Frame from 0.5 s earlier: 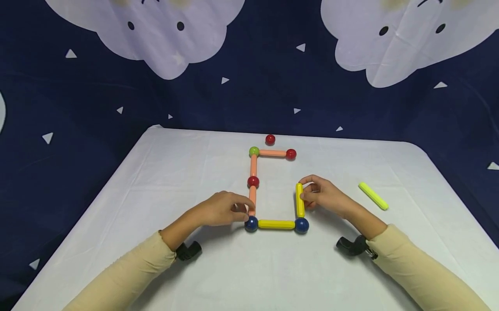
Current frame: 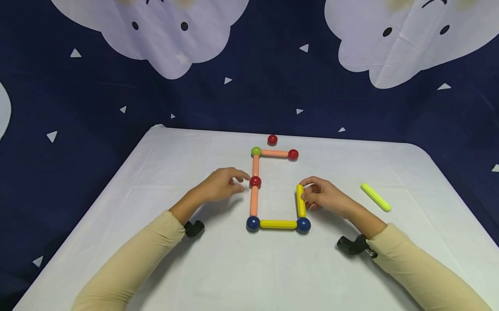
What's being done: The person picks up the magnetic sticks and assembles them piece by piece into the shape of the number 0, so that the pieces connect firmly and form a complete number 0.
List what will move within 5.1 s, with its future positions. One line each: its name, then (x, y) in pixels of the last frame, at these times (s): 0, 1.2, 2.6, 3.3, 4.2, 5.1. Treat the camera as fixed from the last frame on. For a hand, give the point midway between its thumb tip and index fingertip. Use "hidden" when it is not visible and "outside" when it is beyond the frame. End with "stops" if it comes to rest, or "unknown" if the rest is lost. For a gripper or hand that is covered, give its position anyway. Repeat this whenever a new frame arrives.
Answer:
red magnetic ball: (272, 140) (272, 140) (272, 140) (278, 143) (296, 139) (300, 185)
left hand: (248, 185) (259, 181) stops
right hand: (302, 192) (302, 192) (281, 139) (279, 142) (295, 140) (298, 190)

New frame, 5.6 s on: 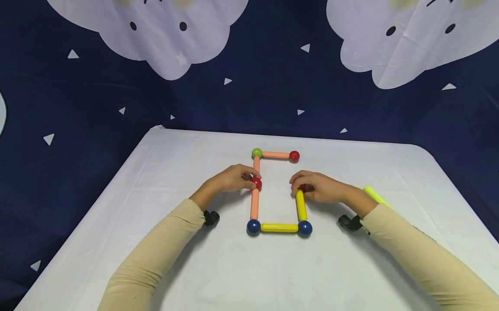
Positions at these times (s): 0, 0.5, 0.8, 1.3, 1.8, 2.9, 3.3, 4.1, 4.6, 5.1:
lime green magnetic stick: (377, 198) (377, 198) (377, 198) (377, 198) (377, 198) (378, 202) (377, 202) (344, 174) (315, 168) (300, 170)
right hand: (299, 196) (299, 187) (299, 189) (300, 186) (327, 175) (376, 197) (368, 196) (339, 167) (311, 160) (299, 163)

